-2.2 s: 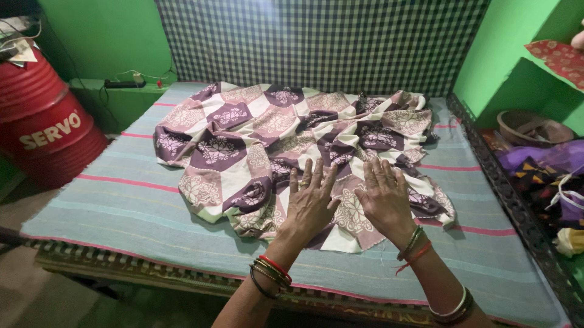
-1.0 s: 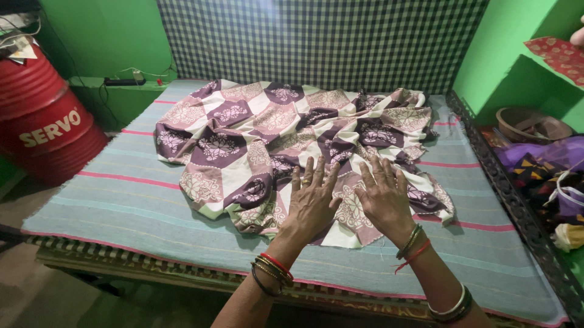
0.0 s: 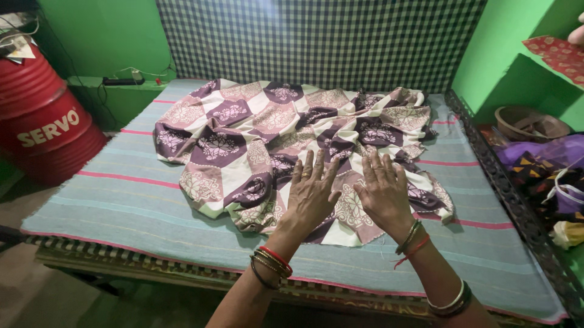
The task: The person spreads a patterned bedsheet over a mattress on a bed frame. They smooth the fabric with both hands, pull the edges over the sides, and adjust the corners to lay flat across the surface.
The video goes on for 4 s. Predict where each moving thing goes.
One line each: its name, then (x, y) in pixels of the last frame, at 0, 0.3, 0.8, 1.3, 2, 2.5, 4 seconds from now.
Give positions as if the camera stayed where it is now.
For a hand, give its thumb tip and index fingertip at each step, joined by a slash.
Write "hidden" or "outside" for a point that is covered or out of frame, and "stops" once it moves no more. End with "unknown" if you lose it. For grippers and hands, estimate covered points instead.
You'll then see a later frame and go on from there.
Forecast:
left hand: (340, 193)/(336, 157) (340, 195)/(333, 158) (345, 196)/(337, 159) (355, 196)/(348, 163) (391, 201)/(387, 174) (412, 220)/(409, 196) (445, 212)/(439, 213)
right hand: (355, 187)/(366, 158) (358, 187)/(369, 159) (363, 187)/(373, 159) (371, 189)/(381, 160) (411, 201)/(420, 179) (428, 209)/(434, 189) (454, 223)/(455, 221)

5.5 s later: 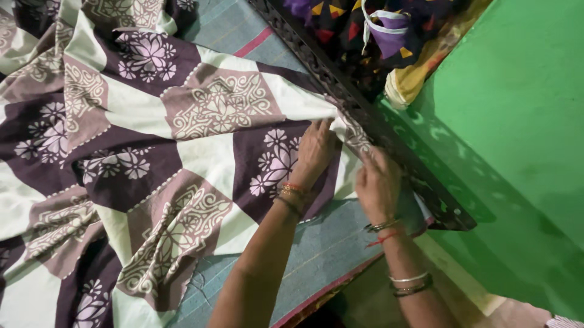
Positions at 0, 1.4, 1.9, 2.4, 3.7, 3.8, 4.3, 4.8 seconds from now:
purple and white patterned bedsheet: (109, 155) (59, 207) (42, 164) (89, 124) (117, 106) (121, 105) (119, 125) (129, 153)
left hand: (333, 135)/(333, 120) (340, 252)/(333, 234) (334, 191)/(330, 192) (283, 81)/(285, 80) (297, 70)/(276, 39) (300, 74)/(281, 40) (343, 126)/(340, 121) (383, 210)/(384, 194)
right hand: (364, 170)/(364, 152) (368, 217)/(365, 211) (358, 162)/(363, 165) (314, 95)/(313, 91) (301, 116)/(325, 96) (308, 118)/(324, 98) (383, 147)/(389, 149) (409, 180)/(413, 179)

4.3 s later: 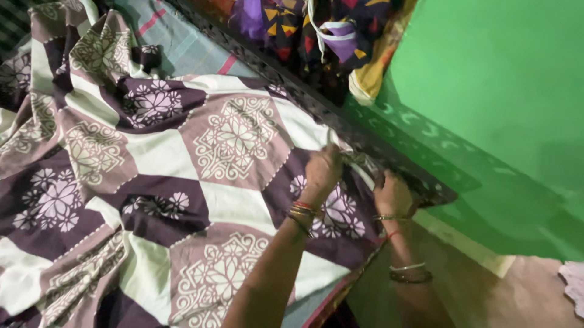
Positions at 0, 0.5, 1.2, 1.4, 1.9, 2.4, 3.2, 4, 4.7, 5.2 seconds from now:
purple and white patterned bedsheet: (119, 182) (132, 205) (140, 204) (132, 210) (105, 221) (37, 267) (12, 293) (35, 318) (18, 284) outside
left hand: (338, 157)/(334, 151) (388, 235)/(386, 219) (414, 236)/(417, 220) (383, 228)/(376, 203) (366, 243)/(360, 217) (304, 284)/(295, 259) (235, 317)/(233, 311) outside (250, 321)/(251, 308) (213, 253)/(213, 227)
right hand: (379, 173)/(384, 174) (408, 202)/(411, 201) (433, 229)/(444, 221) (380, 212)/(378, 200) (366, 211)/(372, 192) (314, 268)/(306, 246) (308, 285)/(307, 282) outside (280, 319)/(274, 308) (249, 232)/(234, 217)

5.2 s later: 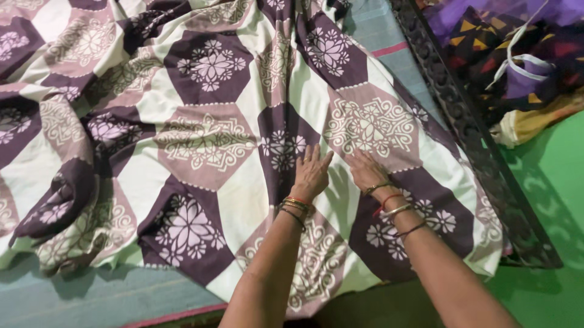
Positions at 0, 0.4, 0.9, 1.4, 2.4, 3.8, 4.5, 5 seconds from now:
purple and white patterned bedsheet: (182, 109) (178, 98) (182, 98) (201, 93) (241, 47) (261, 51) (249, 90) (247, 122)
left hand: (321, 171)/(329, 151) (303, 149)/(302, 133) (335, 140)/(336, 126) (361, 86)/(361, 79) (371, 48)/(365, 37) (370, 58)/(369, 43) (389, 167)/(391, 153) (432, 246)/(434, 229)
right hand: (353, 169)/(345, 153) (365, 150)/(366, 134) (370, 128)/(366, 125) (386, 97)/(386, 91) (372, 84)/(383, 68) (357, 83)/(362, 81) (412, 175)/(433, 165) (444, 224)/(445, 208)

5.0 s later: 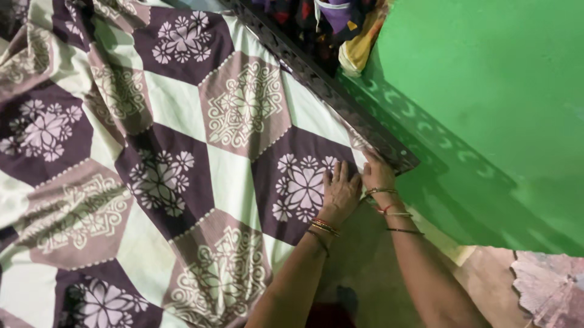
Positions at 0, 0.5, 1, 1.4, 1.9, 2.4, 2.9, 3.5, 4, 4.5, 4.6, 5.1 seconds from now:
purple and white patterned bedsheet: (109, 141) (106, 142) (99, 145) (91, 147) (69, 150) (77, 144) (52, 144) (32, 204) (25, 201) (30, 167) (14, 164) outside
left hand: (360, 191)/(358, 174) (351, 204)/(351, 189) (358, 209)/(357, 199) (372, 209)/(369, 203) (321, 191)/(311, 169) (329, 175)/(314, 153) (299, 176)/(288, 157) (195, 260)/(186, 240) (132, 307)/(129, 293) (132, 292)/(126, 279) (119, 287)/(115, 276) (95, 316)/(93, 314)
right hand: (366, 164)/(362, 148) (371, 185)/(371, 170) (377, 176)/(380, 184) (379, 189)/(381, 187) (312, 158)/(316, 141) (311, 129)/(318, 109) (302, 139)/(314, 117) (220, 253)/(209, 228) (176, 272)/(178, 261) (187, 266)/(189, 261) (178, 270)/(191, 265) (133, 302)/(113, 290)

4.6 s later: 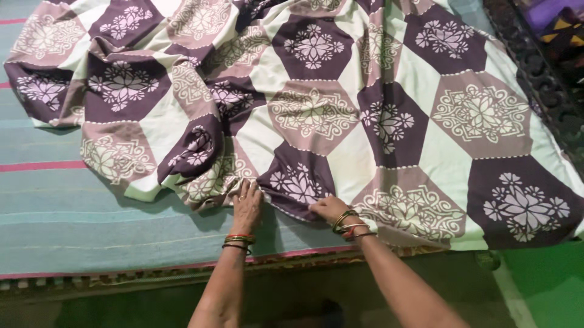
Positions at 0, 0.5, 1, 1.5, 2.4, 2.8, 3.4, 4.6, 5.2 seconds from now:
purple and white patterned bedsheet: (260, 77) (248, 63) (234, 66) (220, 89) (224, 74) (223, 66) (191, 68) (175, 62) (164, 75)
left hand: (260, 198)/(261, 189) (248, 207)/(242, 206) (226, 244)/(223, 238) (204, 194)/(207, 186) (149, 147)/(146, 128) (197, 164)/(203, 159) (158, 198)/(166, 178) (139, 259)/(147, 250) (131, 242)/(136, 240)
right hand: (311, 208)/(316, 211) (268, 214)/(260, 197) (256, 249)/(251, 247) (230, 232)/(231, 221) (201, 190)/(212, 175) (220, 180)/(223, 175) (157, 207)/(170, 184) (211, 255)/(210, 235) (141, 253)/(144, 235)

